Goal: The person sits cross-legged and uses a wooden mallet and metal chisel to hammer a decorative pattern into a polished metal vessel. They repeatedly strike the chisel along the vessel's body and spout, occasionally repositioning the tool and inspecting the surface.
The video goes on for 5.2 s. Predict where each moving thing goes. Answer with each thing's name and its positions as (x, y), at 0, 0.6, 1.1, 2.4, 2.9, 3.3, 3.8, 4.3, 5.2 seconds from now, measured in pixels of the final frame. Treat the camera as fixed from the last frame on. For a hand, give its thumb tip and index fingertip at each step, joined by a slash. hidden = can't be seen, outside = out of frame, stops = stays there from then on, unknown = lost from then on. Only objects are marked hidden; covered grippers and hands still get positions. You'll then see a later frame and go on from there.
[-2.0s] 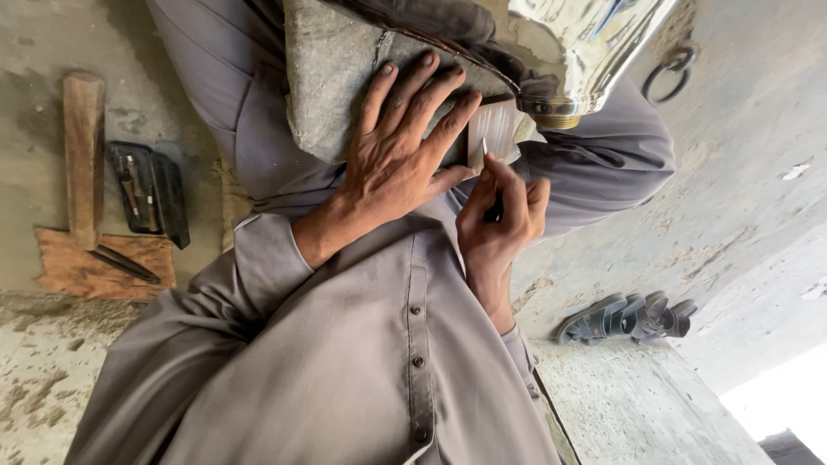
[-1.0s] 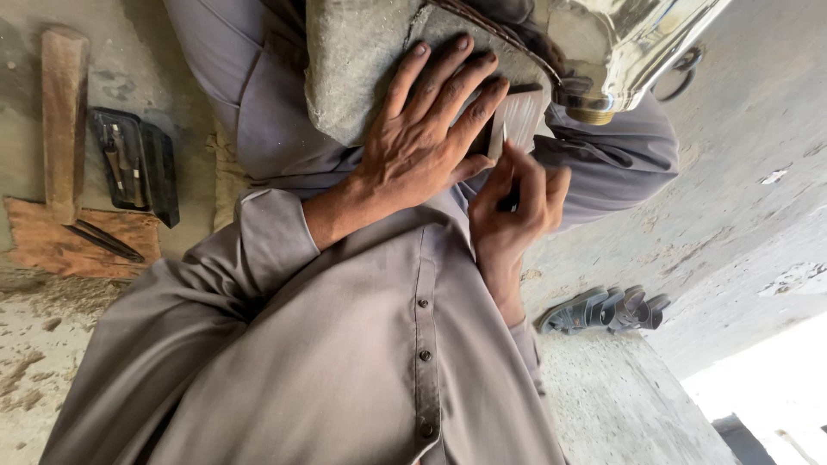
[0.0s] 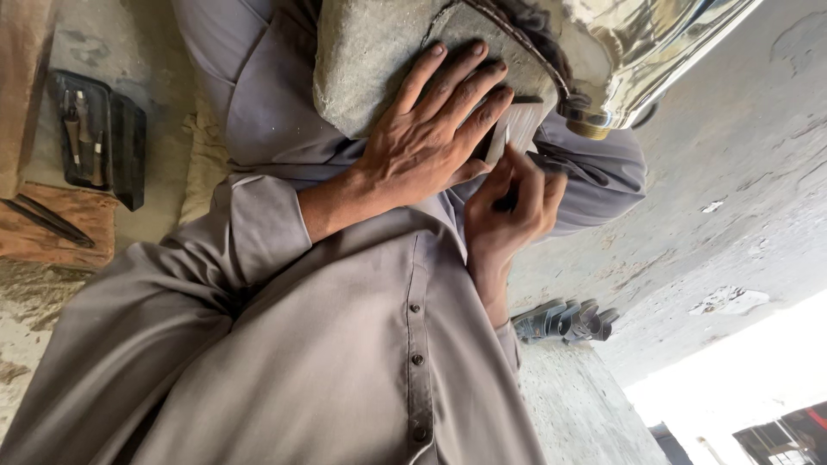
slim metal chisel: (509, 174) (506, 183) (502, 195) (483, 203) (482, 211) (481, 212) (480, 216) (481, 226) (479, 219)
left hand: (485, 167)/(496, 94) (481, 163)/(495, 90) (488, 169)/(503, 90) (475, 184)/(486, 112) (477, 187)/(488, 116) (472, 189)/(487, 117) (472, 189)/(485, 120) (470, 196)/(485, 127) (471, 196)/(482, 128)
right hand: (507, 170)/(505, 159) (506, 172)/(506, 160) (511, 169)/(513, 158) (481, 207)/(491, 188) (487, 208)/(490, 192) (479, 204)/(488, 190) (479, 216)/(487, 194) (476, 219)/(491, 200) (488, 205)/(490, 190)

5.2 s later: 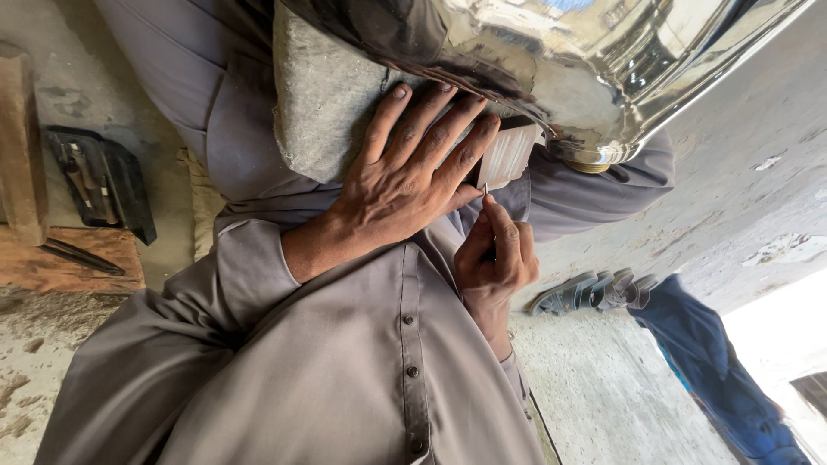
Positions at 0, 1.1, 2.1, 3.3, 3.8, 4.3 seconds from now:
slim metal chisel: (487, 220) (511, 206) (521, 202) (459, 215) stops
left hand: (478, 194)/(483, 125) (488, 180)/(494, 101) (489, 176)/(500, 98) (472, 175)/(478, 160) (471, 229)/(481, 210) (469, 240)/(483, 225)
right hand: (496, 204)/(497, 190) (517, 176)/(512, 166) (525, 178)/(522, 170) (466, 223)/(468, 198) (453, 218)/(463, 194) (452, 215)/(464, 194)

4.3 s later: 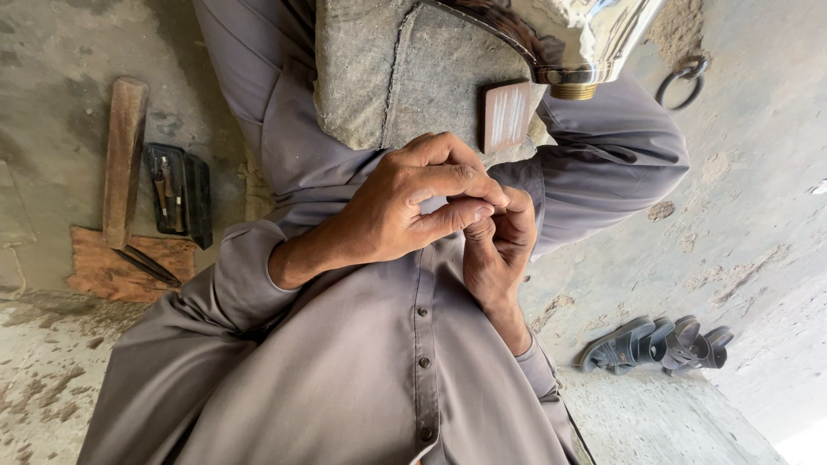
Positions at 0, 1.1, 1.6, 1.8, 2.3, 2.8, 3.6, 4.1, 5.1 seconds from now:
slim metal chisel: (481, 208) (413, 235) (516, 275) (541, 275) (591, 175) (603, 111) (661, 129) (643, 167) (552, 41)
polished metal vessel: (575, 28) (575, 28) (575, 28) (521, 21) (439, 10) (438, 15) (454, 25) (455, 25) (427, 19)
left hand: (487, 218)/(499, 200) (409, 242)/(411, 226) (562, 134)/(615, 20) unknown
right hand: (475, 214)/(485, 194) (425, 247)/(454, 230) (509, 238)/(507, 235) (538, 241)/(546, 221) (567, 151)/(573, 140) (576, 83)/(579, 75) (625, 95)/(624, 98) (607, 132)/(608, 135) (511, 9)/(523, 12)

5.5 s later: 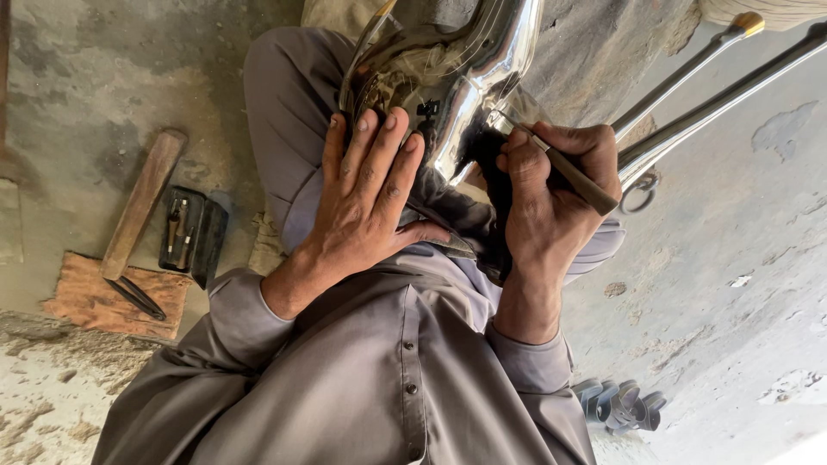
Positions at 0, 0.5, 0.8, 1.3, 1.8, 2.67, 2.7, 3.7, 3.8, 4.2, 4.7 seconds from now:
slim metal chisel: (558, 163) (559, 171) (557, 186) (538, 207) (526, 226) (558, 197) (558, 198) (574, 155) (573, 152) (562, 173) (539, 197)
right hand: (528, 134)/(538, 139) (534, 137)/(538, 144) (531, 152)/(535, 154) (503, 172)/(520, 178) (488, 197)/(504, 201) (535, 161)/(541, 166) (534, 163)/(539, 169) (539, 129)/(548, 140) (539, 125)/(549, 134) (531, 142)/(540, 143) (503, 168)/(522, 171)

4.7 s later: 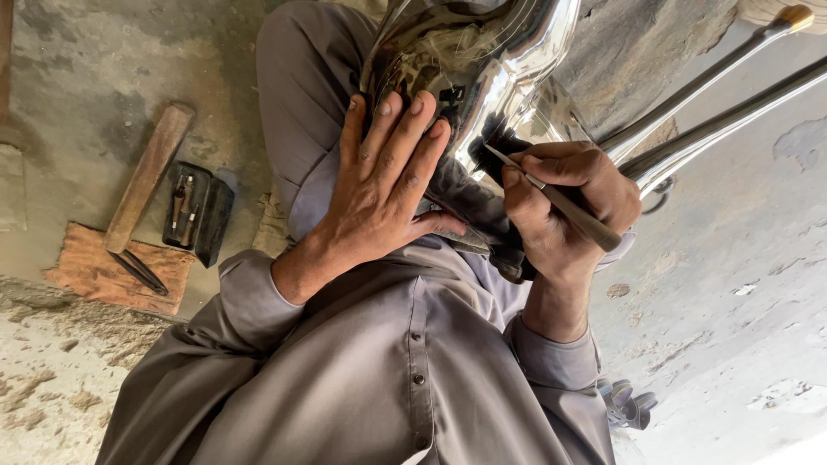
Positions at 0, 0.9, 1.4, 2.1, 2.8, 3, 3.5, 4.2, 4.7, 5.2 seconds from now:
slim metal chisel: (553, 196) (536, 213) (543, 220) (603, 245) (600, 249) (586, 257) (573, 271) (626, 239) (610, 262) (574, 282)
polished metal vessel: (474, 123) (479, 120) (479, 118) (489, 148) (484, 140) (484, 140) (488, 145) (487, 148) stops
left hand: (462, 234)/(437, 127) (467, 231)/(445, 124) (470, 231)/(446, 120) (442, 219)/(413, 101) (425, 216)/(400, 98) (428, 215)/(404, 92) (440, 215)/(412, 73) (419, 212)/(386, 84) (417, 212)/(383, 85) (414, 209)/(369, 82)
right hand: (518, 164)/(537, 168) (497, 187)/(514, 186) (513, 185)/(520, 195) (592, 214)/(600, 223) (587, 215)/(591, 226) (572, 231)/(580, 239) (548, 243)/(560, 252) (608, 203)/(616, 208) (595, 227)/(600, 231) (553, 246)/(563, 255)

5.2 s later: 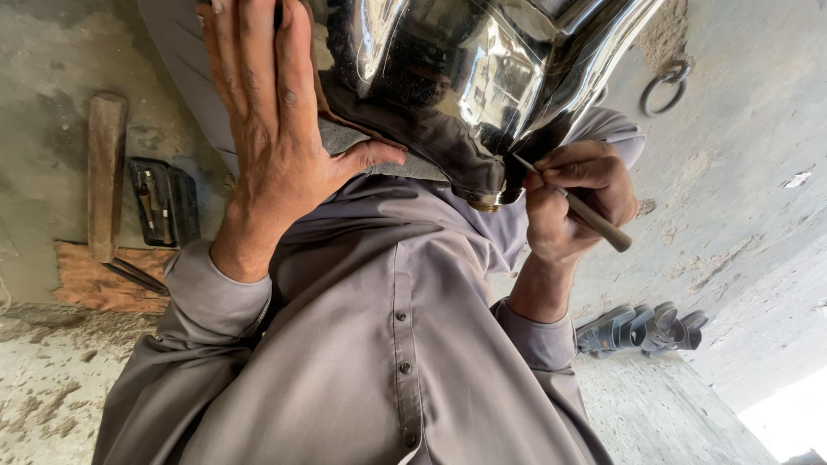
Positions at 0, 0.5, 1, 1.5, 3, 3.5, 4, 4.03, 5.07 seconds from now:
slim metal chisel: (574, 203) (557, 225) (418, 190) (404, 53) outside outside outside outside outside
polished metal vessel: (426, 65) (427, 36) stops
thick wooden mallet stick: hidden hidden hidden hidden outside outside (706, 10) (722, 13) (693, 2)
left hand: (384, 159)/(291, 19) (413, 175)/(366, 92) (449, 217)/(436, 198) (446, 94)/(421, 74) (532, 11)/outside (547, 30)/outside (533, 43)/outside (530, 42)/outside (531, 51)/outside
right hand: (543, 166)/(557, 175) (520, 200)/(529, 191) (604, 185)/(603, 180) (502, 194)/(517, 205) (677, 74)/(704, 46) (722, 55)/(768, 4) (673, 80)/(705, 42) (675, 77)/(707, 42) (731, 60)/(756, 7)

